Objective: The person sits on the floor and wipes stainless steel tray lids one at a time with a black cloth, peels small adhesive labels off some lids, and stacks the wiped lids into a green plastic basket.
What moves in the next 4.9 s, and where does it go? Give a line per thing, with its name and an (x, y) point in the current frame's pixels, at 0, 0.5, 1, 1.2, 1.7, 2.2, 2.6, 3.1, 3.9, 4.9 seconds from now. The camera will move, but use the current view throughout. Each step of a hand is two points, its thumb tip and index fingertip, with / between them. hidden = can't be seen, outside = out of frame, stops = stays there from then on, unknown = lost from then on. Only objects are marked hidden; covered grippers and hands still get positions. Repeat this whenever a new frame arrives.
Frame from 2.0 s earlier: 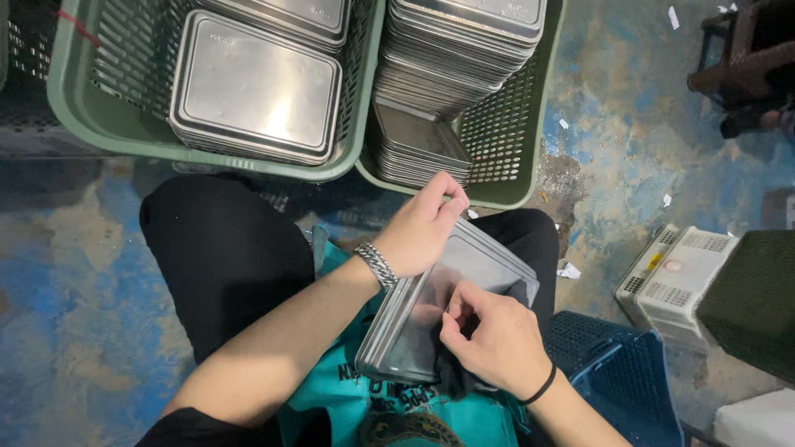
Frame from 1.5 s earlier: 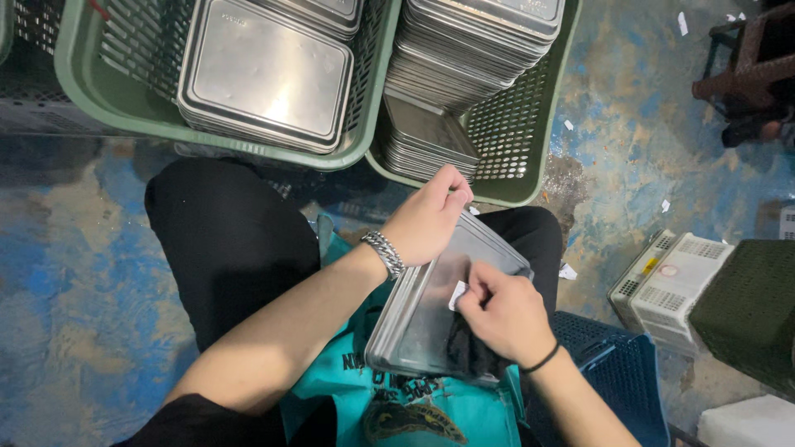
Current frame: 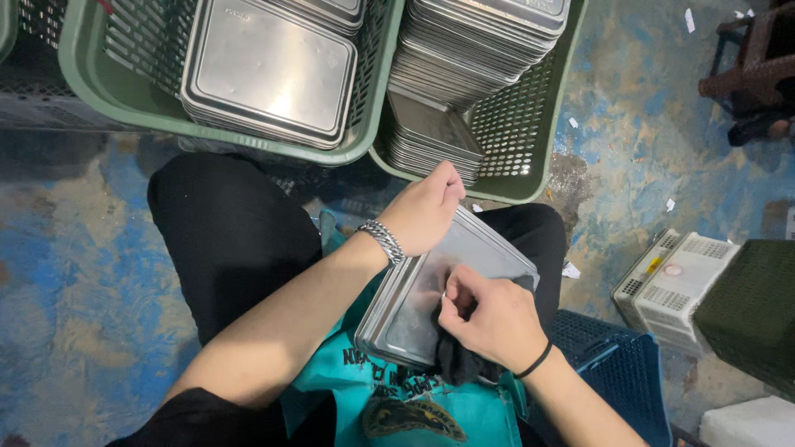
black cloth: (462, 356) (471, 359) (467, 353) (474, 356) (466, 357) (463, 364) (454, 367) (459, 369) (470, 362) (480, 369)
white adhesive label: (445, 296) (452, 294) (444, 289) (451, 292) (444, 292) (461, 297) (456, 293) (458, 295) (466, 299) (481, 314)
left hand: (456, 188)/(456, 188) (453, 190)/(454, 190) (451, 191)/(446, 191) (452, 191)/(447, 191) (450, 193)/(443, 191) (454, 194)/(447, 193) (454, 195)/(445, 191) (456, 197)/(449, 195) (471, 220)/(444, 211) (446, 229)/(431, 212)
right hand: (443, 304)/(455, 299) (452, 304)/(465, 296) (449, 294)/(457, 286) (451, 298)/(462, 289) (449, 295)/(456, 287) (451, 320)/(457, 304) (444, 313)/(454, 309) (457, 308)/(464, 304) (468, 306)/(477, 318) (502, 328)/(507, 347)

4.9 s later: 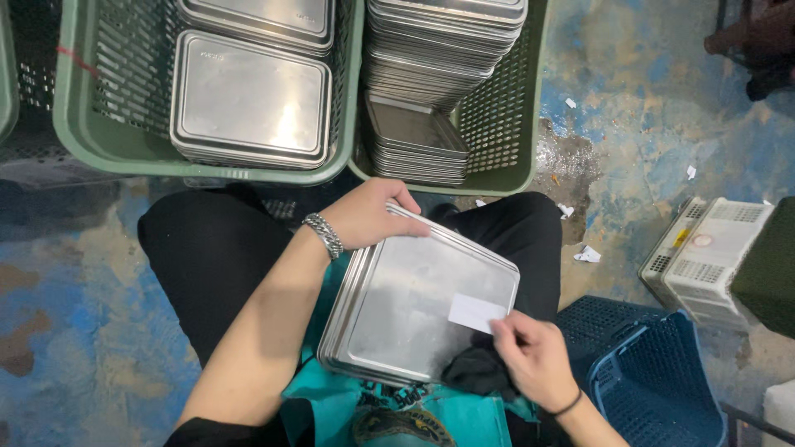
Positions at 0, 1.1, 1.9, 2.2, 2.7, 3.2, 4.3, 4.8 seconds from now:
small stack of steel tray lids: (420, 296) (407, 301) (425, 296) (436, 300) (392, 273) (208, 38) outside outside
black cloth: (479, 369) (570, 380) (476, 282) (439, 313) (448, 202) (426, 231) (434, 244) (434, 242)
white adhesive label: (476, 313) (580, 313) hidden hidden hidden hidden hidden hidden
small stack of steel tray lids: (415, 127) (415, 127) (415, 127) (415, 127) (415, 127) (415, 127) (418, 129) (422, 106)
left hand: (423, 232)/(409, 217) (416, 238)/(405, 225) (416, 193)/(418, 212) (403, 209)/(401, 223) (333, 183)/(350, 197) (263, 86)/(237, 54) (419, 148)/(416, 134) (425, 105)/(423, 99)
right hand: (497, 325)/(506, 344) (587, 315)/(580, 324) (460, 319)/(450, 287) (424, 371)/(391, 345) (461, 208)/(452, 188) (432, 211)/(423, 208) (424, 220)/(416, 219) (427, 216)/(420, 216)

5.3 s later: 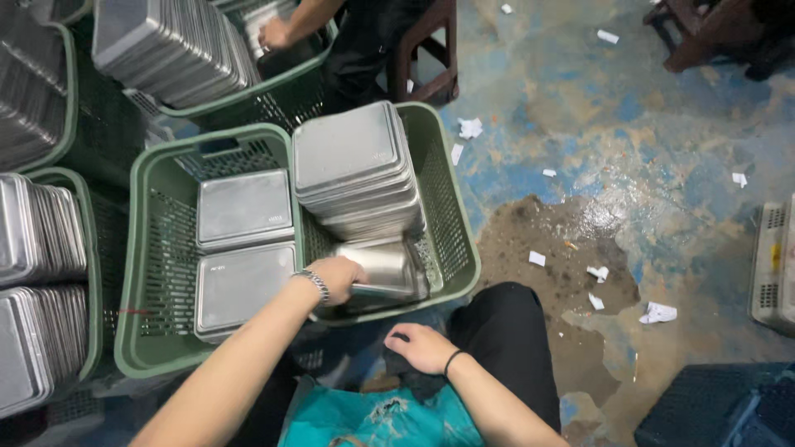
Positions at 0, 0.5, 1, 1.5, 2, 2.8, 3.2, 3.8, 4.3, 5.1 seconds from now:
black cloth: (410, 370) (484, 381) (365, 376) (416, 332) (483, 398) (362, 387) (420, 363) (339, 423) (424, 389) (332, 380)
small stack of steel tray lids: (376, 267) (377, 265) (463, 407) (431, 443) (447, 424) (397, 428) (405, 431) (409, 432) (412, 430) (416, 428)
white printed adhesive label: hidden (377, 271) (467, 405) (435, 419) hidden hidden hidden hidden hidden hidden
left hand: (341, 269)/(354, 256) (332, 310)/(322, 276) (386, 347)/(404, 343) (380, 359)/(397, 350) (354, 337)/(384, 319) (334, 328)/(370, 325) (338, 334)/(373, 329) (328, 319)/(376, 331) (341, 332)/(376, 330) (329, 322)/(374, 330)
right hand: (389, 343)/(389, 342) (513, 355)/(481, 331) (361, 405)/(356, 351) (425, 320)/(432, 305) (489, 431)/(488, 396) (382, 414)/(361, 393) (431, 398)/(420, 374) outside/(338, 435) (444, 418)/(423, 394) (349, 393)/(340, 365)

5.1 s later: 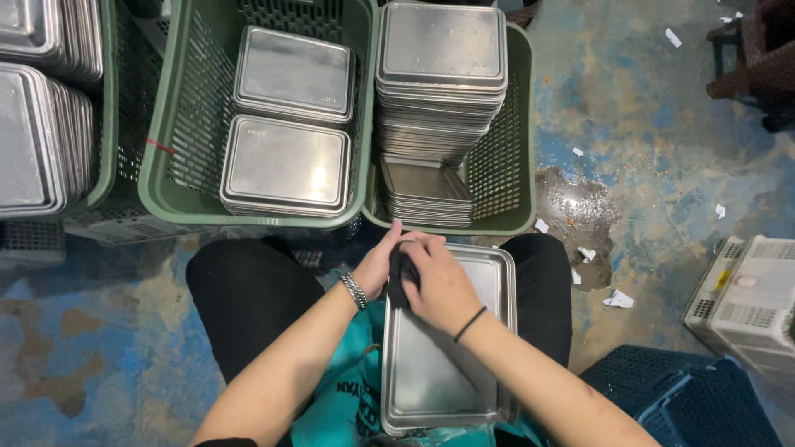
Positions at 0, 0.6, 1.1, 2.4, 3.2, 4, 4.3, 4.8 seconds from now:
black cloth: (400, 276) (494, 326) (470, 287) hidden (504, 361) (620, 415) (512, 406) (470, 361)
small stack of steel tray lids: (450, 338) (456, 342) (468, 350) (437, 307) (461, 336) (459, 327) (460, 319) (426, 311)
white printed adhesive label: hidden hidden hidden hidden hidden (463, 324) (466, 319) (434, 304)
left hand: (399, 220)/(437, 241) (417, 241)/(444, 245) (415, 254)/(440, 246) (390, 232)/(412, 235) (409, 243)/(435, 245) (443, 232)/(440, 243) (430, 233)/(438, 232) (418, 219)/(426, 230)
right hand: (415, 292)/(412, 264) (510, 341)/(502, 322) (481, 297)/(482, 278) (427, 315)/(427, 306) (514, 378)/(502, 358) (625, 387)/(619, 380) (502, 372)/(503, 369) (450, 304)/(449, 286)

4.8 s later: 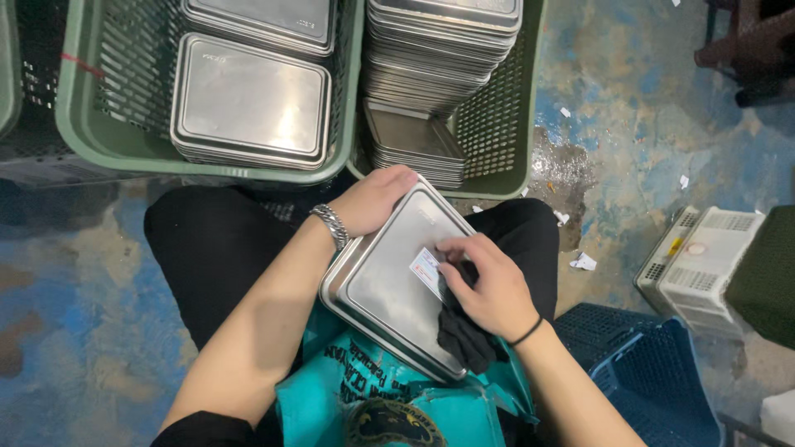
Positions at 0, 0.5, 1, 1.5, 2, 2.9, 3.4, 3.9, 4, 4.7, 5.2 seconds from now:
black cloth: (467, 333) (446, 318) (445, 319) (444, 319) (445, 319) (439, 320) (439, 321) (442, 320) (448, 317) (442, 320) (442, 322)
white printed adhesive label: (430, 271) (415, 265) (413, 265) (412, 263) (413, 264) (414, 264) (411, 264) (413, 264) (426, 269) (414, 267) (411, 267)
right hand: (447, 271)/(447, 252) (424, 257)/(422, 248) (420, 256)/(416, 246) (418, 260)/(417, 247) (420, 259)/(420, 246) (422, 259)/(421, 247) (420, 261)/(419, 247) (425, 251)/(425, 239) (431, 246)/(432, 235) (425, 256)/(423, 249) (423, 255)/(421, 249)

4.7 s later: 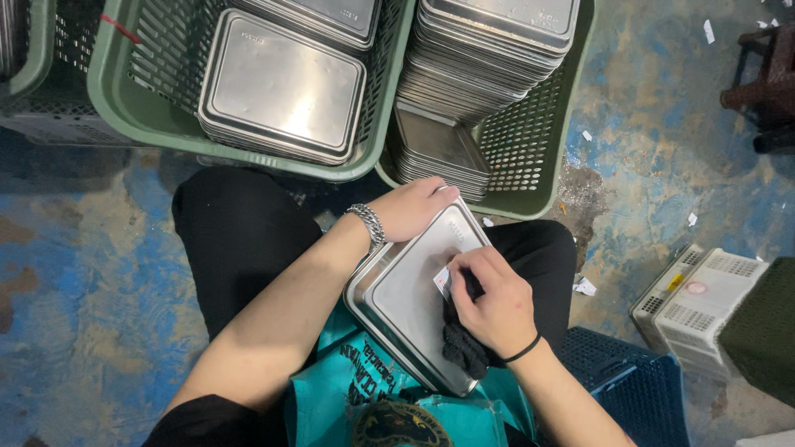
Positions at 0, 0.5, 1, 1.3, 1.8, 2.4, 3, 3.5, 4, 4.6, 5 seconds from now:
black cloth: (466, 338) (465, 339) (464, 339) (468, 338) (463, 341) (463, 342) (461, 341) (461, 341) (467, 348) (482, 356) (504, 364)
white printed adhesive label: (442, 281) (440, 280) (439, 277) (446, 280) (438, 281) (437, 278) (439, 279) (438, 278) (441, 289) (455, 305) (466, 306)
left hand: (455, 190)/(448, 193) (454, 192)/(445, 196) (453, 191)/(444, 197) (456, 191)/(447, 196) (453, 193)/(445, 197) (455, 192)/(440, 183) (455, 193)/(444, 191) (454, 192)/(439, 183) (455, 194)/(440, 197) (457, 206)/(442, 205) (458, 205)/(445, 207)
right hand: (455, 271)/(454, 264) (453, 270)/(452, 263) (449, 272)/(451, 262) (458, 275)/(464, 265) (449, 277)/(450, 265) (448, 277)/(451, 265) (449, 278)/(455, 266) (445, 273)/(452, 259) (457, 292)/(454, 283) (474, 310)/(477, 304) (486, 321)/(486, 296)

